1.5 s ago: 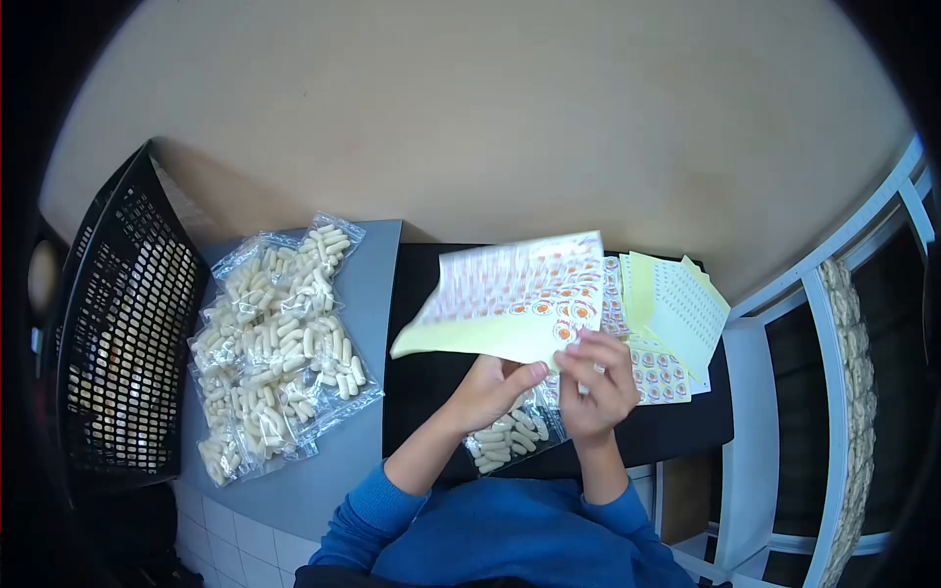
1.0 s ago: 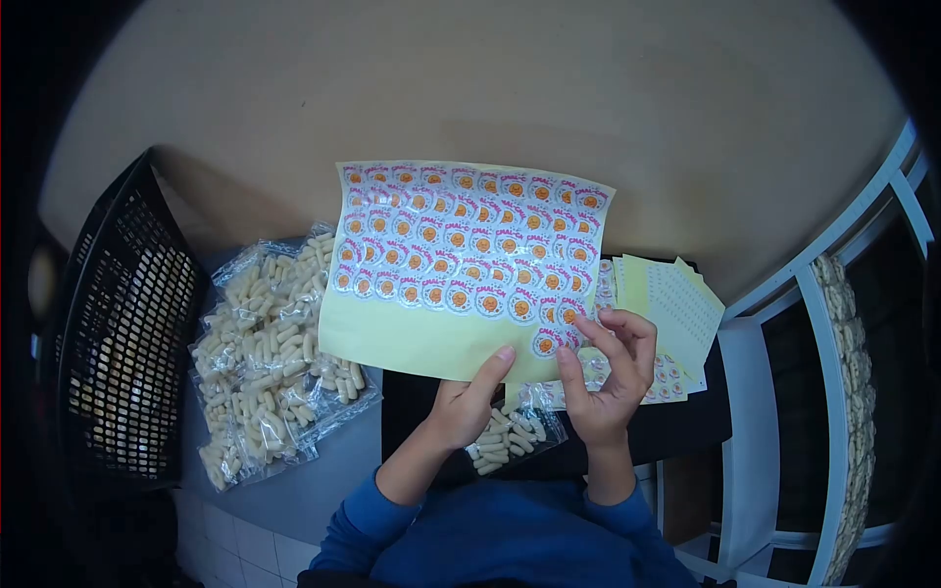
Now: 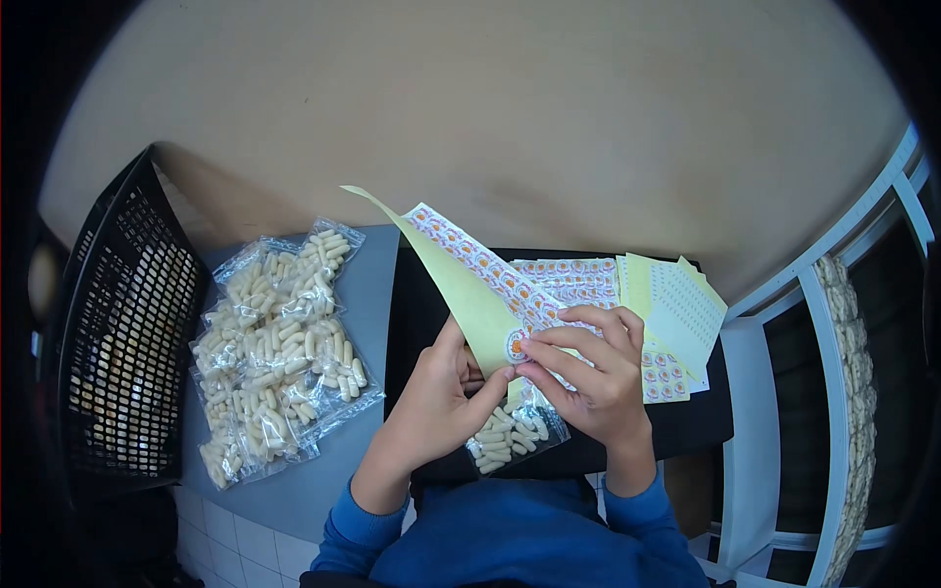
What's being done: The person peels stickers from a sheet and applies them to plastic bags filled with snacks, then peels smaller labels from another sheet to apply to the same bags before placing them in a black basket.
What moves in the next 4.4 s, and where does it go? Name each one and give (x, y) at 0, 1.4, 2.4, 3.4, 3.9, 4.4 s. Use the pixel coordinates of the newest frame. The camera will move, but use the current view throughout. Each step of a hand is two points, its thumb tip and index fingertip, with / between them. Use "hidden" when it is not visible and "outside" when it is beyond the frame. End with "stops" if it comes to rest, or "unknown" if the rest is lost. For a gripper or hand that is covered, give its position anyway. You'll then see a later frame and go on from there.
yellow sheet of round stickers: (473, 287) (460, 279) (461, 297) (467, 315) (470, 319) (470, 324)
round orange and pink sticker: (518, 347) (510, 351) (521, 390) (537, 421) (546, 436) (547, 440)
left hand: (509, 370)/(496, 312) (499, 376)/(459, 288) (491, 405)/(465, 293) (486, 437)/(486, 315) (485, 452)/(497, 325) (482, 459)/(495, 326)
right hand: (531, 370)/(530, 346) (518, 375)/(520, 361) (531, 388)/(535, 380) (553, 413)/(551, 414) (565, 429)/(558, 429) (567, 432)/(564, 435)

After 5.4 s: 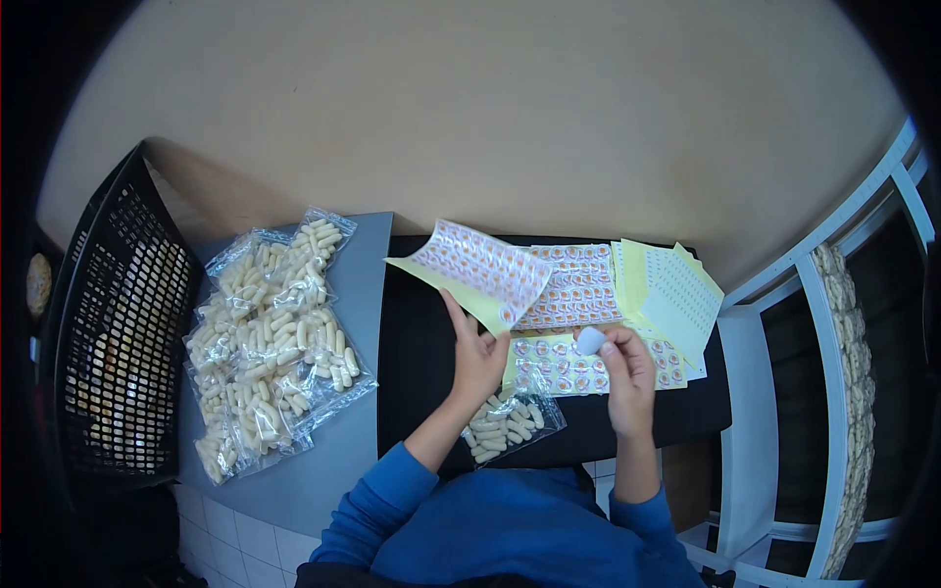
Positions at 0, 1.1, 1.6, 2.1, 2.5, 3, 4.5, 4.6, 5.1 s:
clear bag of white snacks: (509, 425) (526, 346) (542, 356) (539, 352) (539, 337) (533, 309) (506, 397) (507, 398) (498, 415)
sheet of small white labels: (679, 300) (679, 300) (679, 300) (679, 300) (679, 300) (679, 300) (690, 311) (695, 317) (726, 324)
round orange and pink sticker: (590, 341) (574, 383) (547, 369) (542, 364) (540, 357) (525, 336) (499, 413) stops
left hand: (504, 333)/(438, 295) (512, 352)/(518, 323) (518, 348)/(530, 321) (515, 344)/(528, 315) (534, 361)/(529, 310) (516, 330)/(509, 293) (504, 419)/(495, 381) (501, 422)/(492, 382) (490, 419)/(474, 361)
right hand: (603, 348)/(599, 348) (588, 381)/(589, 384) (565, 378)/(560, 378) (566, 379)/(556, 372) (567, 377)/(551, 364) (539, 387)/(538, 365) (706, 365)/(728, 371) (712, 366)/(729, 371) (752, 374)/(755, 373)

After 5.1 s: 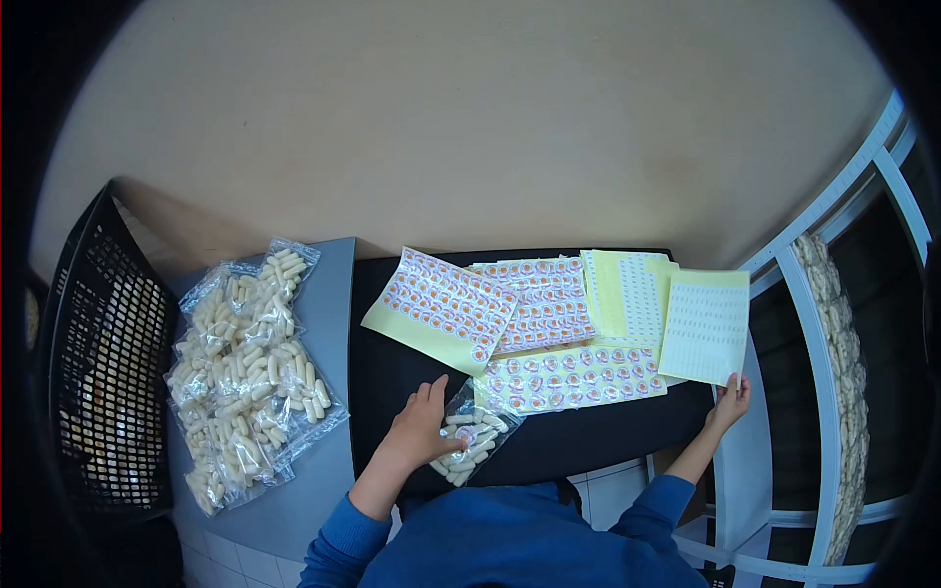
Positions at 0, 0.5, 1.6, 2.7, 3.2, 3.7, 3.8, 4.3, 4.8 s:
clear bag of white snacks: (472, 437) (472, 437) (472, 437) (469, 435) (490, 394) (500, 376) (499, 376) (497, 379) (508, 386)
sheet of small white labels: (704, 326) (580, 363) (472, 375) (651, 299) (643, 307) stops
round orange and pink sticker: (465, 438) hidden hidden hidden (493, 409) hidden hidden hidden hidden
left hand: (463, 442)/(443, 385) (445, 325)/(464, 302) (478, 382)/(492, 344) (470, 446)/(445, 403) (491, 416)/(496, 385) (501, 388)/(498, 341) (500, 389)/(497, 340) (503, 392)/(501, 340) (504, 396)/(511, 349)
right hand: (734, 374)/(738, 373) (674, 329)/(674, 312) (496, 356)/(507, 336) (671, 333)/(707, 342) (659, 330)/(655, 327) (496, 351)/(496, 351) (493, 350)/(495, 351) (486, 350)/(497, 352) (492, 354)/(532, 328)

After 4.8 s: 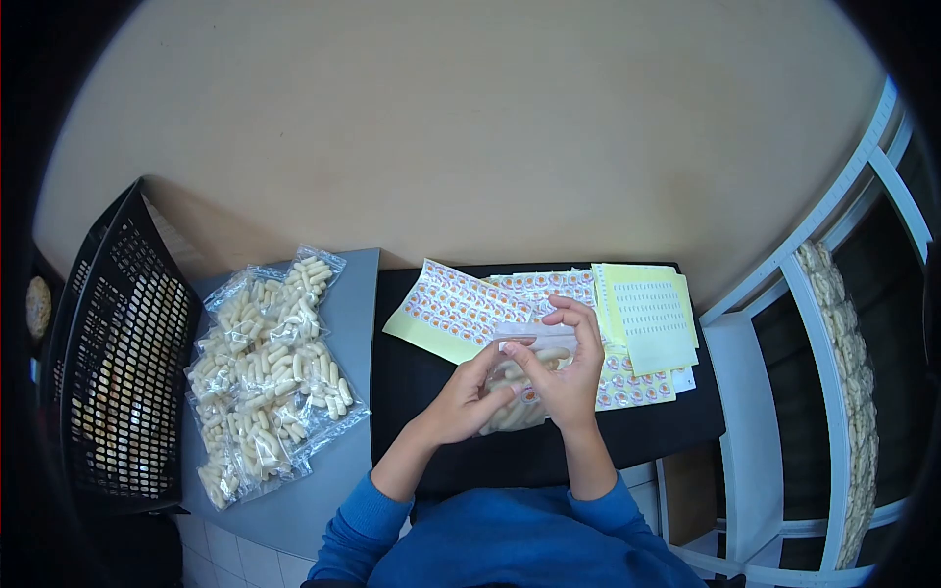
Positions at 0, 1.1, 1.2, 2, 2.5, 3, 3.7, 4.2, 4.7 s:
clear bag of white snacks: (525, 381) (596, 542) (598, 559) outside outside hidden hidden hidden hidden
clear bag of white snacks: (326, 388) hidden hidden hidden hidden hidden (315, 400) (407, 434) (450, 391)
round orange and pink sticker: hidden (589, 558) (592, 574) outside hidden hidden hidden hidden hidden
small white label: (507, 347) (613, 521) (621, 541) hidden hidden hidden hidden hidden hidden
left hand: (522, 387)/(528, 346) (612, 502)/(622, 513) (622, 525)/(628, 537) outside outside outside (319, 442)/(313, 418) (369, 393)/(379, 388) (462, 364)/(434, 317)
right hand: (510, 348)/(547, 325) (592, 565)/(645, 534) (594, 579)/(646, 555) outside outside outside (515, 504)/(522, 500) (429, 423)/(439, 368) (472, 357)/(475, 340)

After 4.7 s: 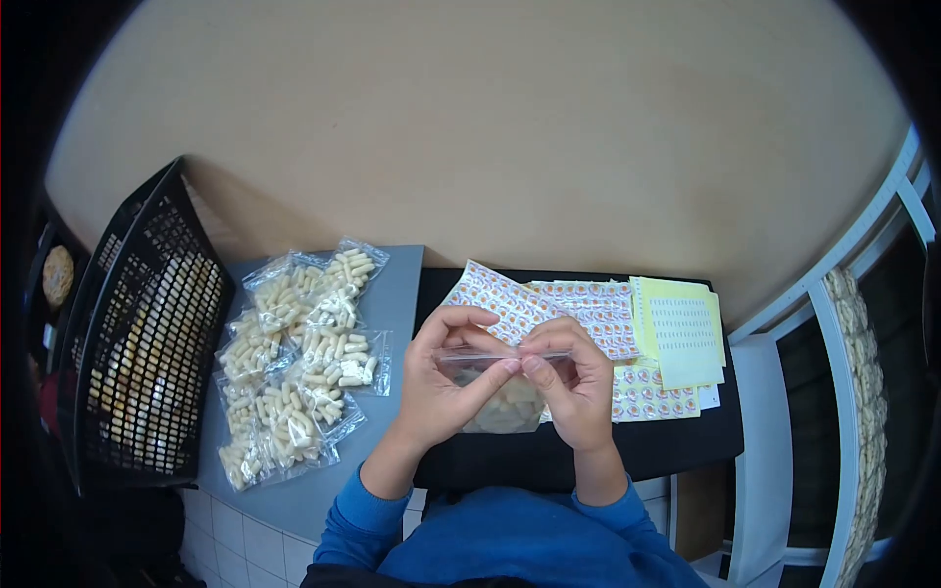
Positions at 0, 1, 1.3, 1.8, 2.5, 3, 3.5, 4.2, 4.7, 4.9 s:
clear bag of white snacks: (500, 391) (481, 378) (480, 378) (485, 373) (483, 374) (501, 363) (487, 365) stops
left hand: (513, 366)/(490, 318) (496, 370)/(457, 295) (495, 368)/(456, 295) (499, 362)/(455, 289) (503, 362)/(440, 273) (486, 349)/(424, 266) (480, 353)/(429, 280) (488, 354)/(447, 277) (488, 358)/(464, 278) (482, 362)/(467, 283)
right hand: (525, 360)/(529, 344) (510, 370)/(517, 363) (509, 366)/(516, 361) (525, 360)/(526, 355) (512, 367)/(520, 358) (567, 346)/(564, 344) (511, 354)/(512, 359) (510, 357)/(510, 358) (505, 356)/(508, 354) (500, 362)/(503, 361)

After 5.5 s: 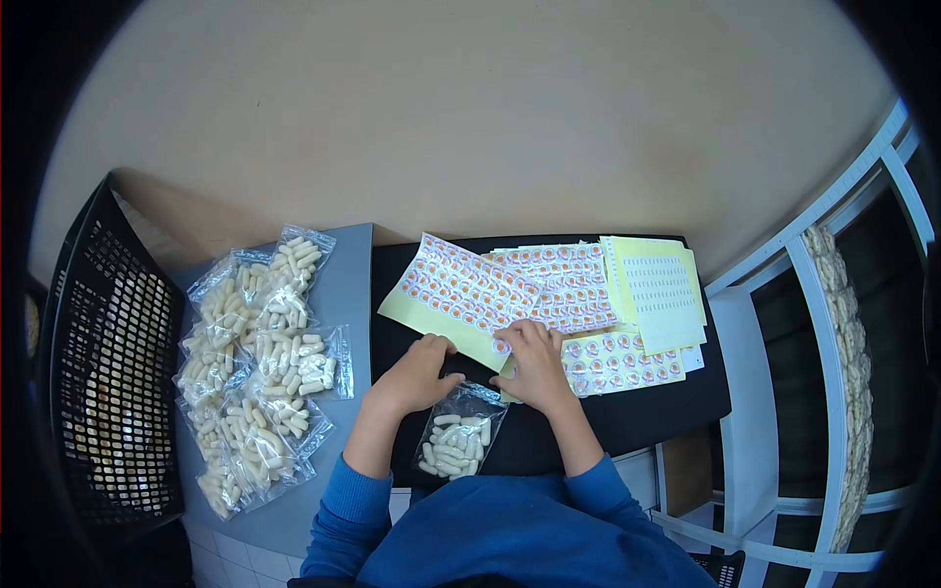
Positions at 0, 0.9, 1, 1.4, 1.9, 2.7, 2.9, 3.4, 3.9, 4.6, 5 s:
yellow sheet of round stickers: (459, 298) (449, 304) (448, 312) (412, 264) (422, 301) (431, 296) (435, 298) (455, 302) (461, 305) (465, 313) (465, 313)
clear bag of white snacks: (460, 434) (460, 434) (460, 434) (460, 434) (460, 434) (460, 434) (460, 434) (460, 434) (460, 434) (473, 441) (502, 418)
round orange and pink sticker: (501, 345) (530, 359) (522, 353) (513, 338) (513, 339) (495, 360) (492, 364) (499, 378) (547, 385) (528, 407) (518, 419)
left hand: (457, 378)/(450, 354) (495, 365)/(506, 348) (494, 358)/(504, 337) (491, 354)/(504, 350) (486, 349)/(496, 356) (469, 332)/(480, 330) (463, 329)/(476, 329) (469, 328)/(478, 319) (474, 314)/(475, 309) (474, 455)/(446, 424) (488, 428)/(486, 388)
right hand: (499, 380)/(501, 341) (535, 357)/(543, 335) (529, 358)/(534, 337) (520, 359)/(522, 346) (515, 358)/(519, 348) (506, 368)/(509, 357) (501, 373)/(506, 363) (509, 385)/(514, 379) (547, 396)/(548, 394) (535, 404)/(529, 404) (531, 411)/(533, 406)

